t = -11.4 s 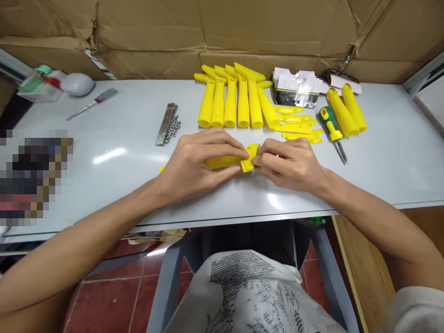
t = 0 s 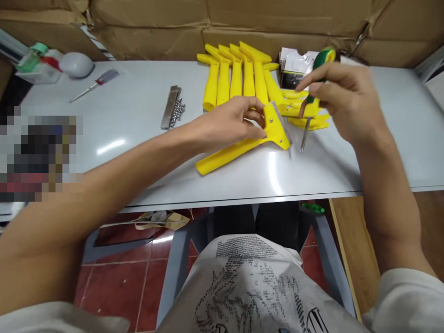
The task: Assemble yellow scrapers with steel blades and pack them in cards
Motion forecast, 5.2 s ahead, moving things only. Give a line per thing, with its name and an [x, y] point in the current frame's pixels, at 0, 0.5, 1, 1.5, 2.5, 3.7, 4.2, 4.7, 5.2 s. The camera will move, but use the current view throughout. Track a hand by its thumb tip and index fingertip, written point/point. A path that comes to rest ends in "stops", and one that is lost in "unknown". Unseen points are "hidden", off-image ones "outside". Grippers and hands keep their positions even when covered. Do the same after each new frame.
yellow scraper with steel blade: [246, 146] [252, 135] [262, 131] [252, 130] [253, 132] [251, 133] [254, 136] [252, 131] [257, 138]
green and yellow screwdriver: [316, 85] [299, 115] [326, 82] hidden [313, 63] hidden [314, 65] [313, 75] [315, 63]
left hand: [268, 135]/[272, 125] [273, 135]/[273, 123] [258, 136]/[268, 127] [255, 133]/[259, 129] [256, 134]/[264, 133] [259, 139]/[263, 134] [259, 139]/[262, 133] [254, 135]/[261, 130] [262, 142]/[264, 136]
right hand: [299, 83]/[294, 100] [274, 120]/[288, 120] [304, 98]/[315, 50] unknown

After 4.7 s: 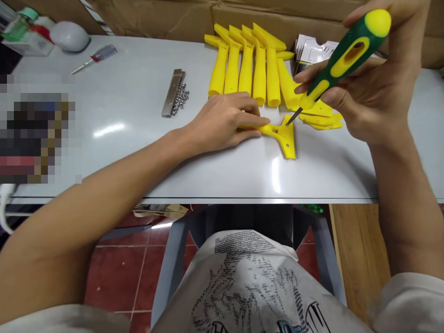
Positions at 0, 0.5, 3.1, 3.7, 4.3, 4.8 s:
yellow scraper with steel blade: [258, 127] [264, 134] [261, 135] [256, 129] [254, 127] [258, 128]
left hand: [260, 131]/[268, 125] [269, 138]/[270, 132] [266, 142]/[265, 135] [263, 133]/[263, 124] [259, 129]/[266, 126] [260, 131]/[266, 128]
right hand: [316, 129]/[361, 17] [322, 93]/outside [315, 74]/[346, 41] [336, 71]/outside [319, 95]/outside [317, 92]/[343, 0]

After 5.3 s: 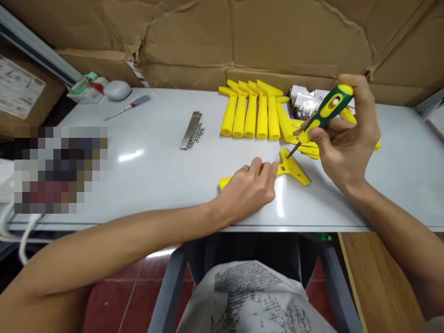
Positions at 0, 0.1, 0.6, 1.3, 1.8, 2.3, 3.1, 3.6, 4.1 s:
yellow scraper with steel blade: [265, 174] [266, 172] [266, 173] [240, 96] [229, 109] [225, 105] [223, 103] [235, 106] [274, 127]
green and yellow screwdriver: [321, 115] [323, 113] [351, 117] [338, 135] stops
black and white packaging card: [307, 104] [307, 104] [307, 104] [309, 108] [308, 110] [293, 127] [281, 128] [272, 148] [276, 147]
left hand: [266, 170]/[271, 165] [267, 170]/[272, 164] [265, 170]/[271, 167] [237, 106]/[246, 101] [240, 81]/[235, 105] [233, 83]/[221, 97] [248, 88]/[231, 97] [253, 89]/[250, 105] [286, 118]/[264, 148]

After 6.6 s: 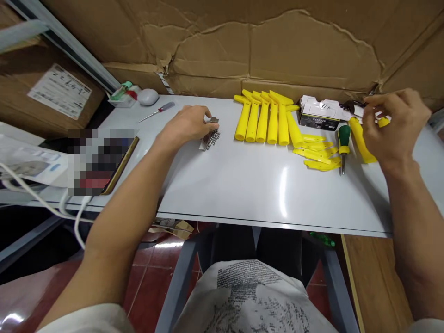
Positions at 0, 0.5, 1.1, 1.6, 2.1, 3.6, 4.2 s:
yellow scraper handle: [283, 123] [283, 123] [283, 123] [283, 123] [283, 123] [333, 103] [296, 164]
left hand: [215, 128]/[210, 119] [212, 124]/[213, 117] [215, 118]/[212, 118] [264, 129]/[267, 110] [273, 146]/[281, 127] [269, 148]/[264, 119] [277, 143]/[276, 117]
right hand: [365, 110]/[364, 103] [345, 124]/[337, 122] [310, 143]/[304, 133] [289, 144]/[286, 129] [296, 135]/[291, 121] [337, 123]/[322, 104] [294, 178]/[287, 181]

